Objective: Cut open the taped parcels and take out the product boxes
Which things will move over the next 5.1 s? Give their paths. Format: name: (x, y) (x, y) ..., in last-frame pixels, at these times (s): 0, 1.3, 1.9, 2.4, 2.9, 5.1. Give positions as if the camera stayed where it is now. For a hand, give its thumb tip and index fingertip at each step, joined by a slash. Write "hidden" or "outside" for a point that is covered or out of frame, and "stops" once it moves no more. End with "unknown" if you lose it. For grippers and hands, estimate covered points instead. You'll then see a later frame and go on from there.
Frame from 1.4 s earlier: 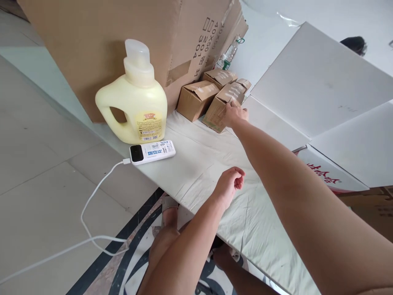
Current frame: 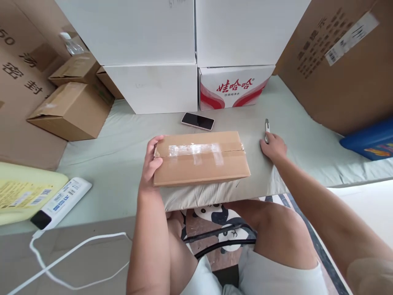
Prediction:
long brown cardboard parcel with green print: (201, 158) (220, 160) (223, 158) stops
white utility knife: (267, 131) (240, 155) (235, 171) (263, 165) (277, 164) (284, 153)
left hand: (163, 158)/(162, 139) (187, 163)/(184, 146) (187, 163)/(185, 146) (186, 163)/(183, 145) stops
right hand: (261, 142)/(262, 135) (236, 159)/(244, 160) (233, 171)/(234, 177) (263, 164)/(261, 173) (283, 161)/(287, 171) (305, 148)/(304, 142)

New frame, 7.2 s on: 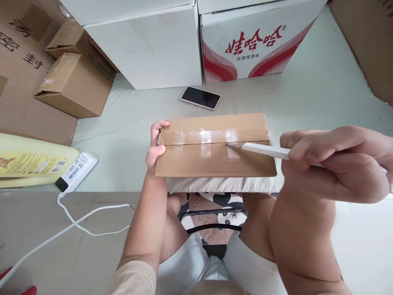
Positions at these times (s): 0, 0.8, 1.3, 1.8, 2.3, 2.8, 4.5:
long brown cardboard parcel with green print: (215, 146) (215, 145) (210, 149) (217, 147) (218, 167) (219, 150) (205, 170)
white utility knife: hidden (320, 155) (289, 128) (292, 126) (299, 120) hidden hidden
left hand: (165, 146)/(163, 126) (162, 143)/(164, 124) (160, 143)/(157, 122) (163, 128)/(148, 147) (183, 171)/(199, 170) (128, 160)/(154, 168) (118, 173)/(123, 156)

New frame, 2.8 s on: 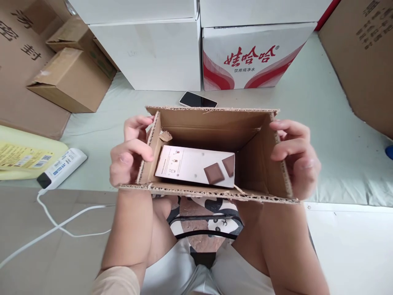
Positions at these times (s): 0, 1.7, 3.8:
long brown cardboard parcel with green print: (212, 154) (195, 173) (226, 159)
white product box with chocolate pictures: (195, 166) hidden (241, 95)
left hand: (119, 157)/(146, 168) (108, 169)/(115, 153) (155, 131)/(158, 136)

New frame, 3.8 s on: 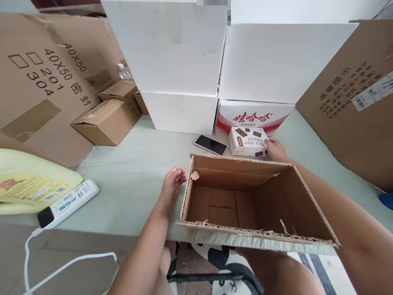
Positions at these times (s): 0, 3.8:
long brown cardboard parcel with green print: (249, 201) (234, 202)
white product box with chocolate pictures: (248, 142) (292, 121)
left hand: (184, 170)/(184, 175) (172, 162)/(177, 168)
right hand: (264, 140)/(264, 140) (291, 160)/(281, 154)

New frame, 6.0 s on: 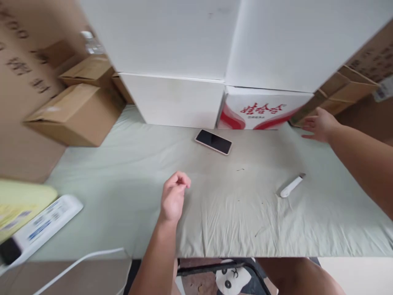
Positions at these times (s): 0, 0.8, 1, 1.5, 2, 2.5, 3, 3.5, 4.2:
small brown taped cardboard parcel: (75, 115) (50, 129) (59, 128) (102, 186) (215, 229) (236, 221) (245, 229) (258, 246) (252, 249)
white utility knife: (292, 185) (292, 185) (292, 185) (292, 185) (292, 185) (293, 184) (297, 178) (305, 242) (275, 231)
left hand: (185, 184)/(183, 189) (93, 222)/(100, 223) (89, 223)/(96, 224) (84, 211)/(92, 214) (186, 187)/(181, 176) (194, 181)/(191, 175) (202, 183)/(199, 178) (214, 196)/(211, 183) (218, 199)/(215, 184)
right hand: (314, 109)/(294, 117) (65, 148)/(59, 127) (65, 146)/(72, 127) (158, 193)/(148, 174) (296, 237)/(276, 240) (281, 195)/(283, 194) (300, 186)/(296, 175) (299, 251)/(286, 221) (268, 231)/(254, 225)

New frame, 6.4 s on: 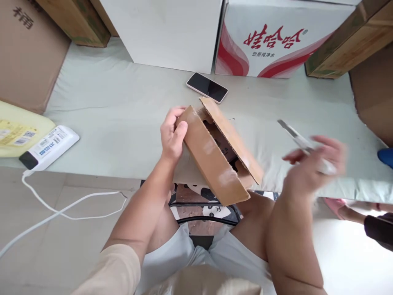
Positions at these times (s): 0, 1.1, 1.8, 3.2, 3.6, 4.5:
small brown taped cardboard parcel: (218, 152) (241, 153) (239, 152) (252, 167) (265, 167) (298, 146)
white utility knife: (307, 147) (258, 131) (258, 131) (258, 131) (258, 131) hidden
pink product box: hidden (230, 146) (230, 146) (223, 156) (231, 152) hidden
left hand: (183, 123)/(189, 117) (206, 156)/(190, 160) (204, 138)/(196, 149) (227, 157)/(212, 160) (235, 149)/(221, 155) unknown
right hand: (296, 186)/(292, 160) (285, 196)/(239, 165) unknown

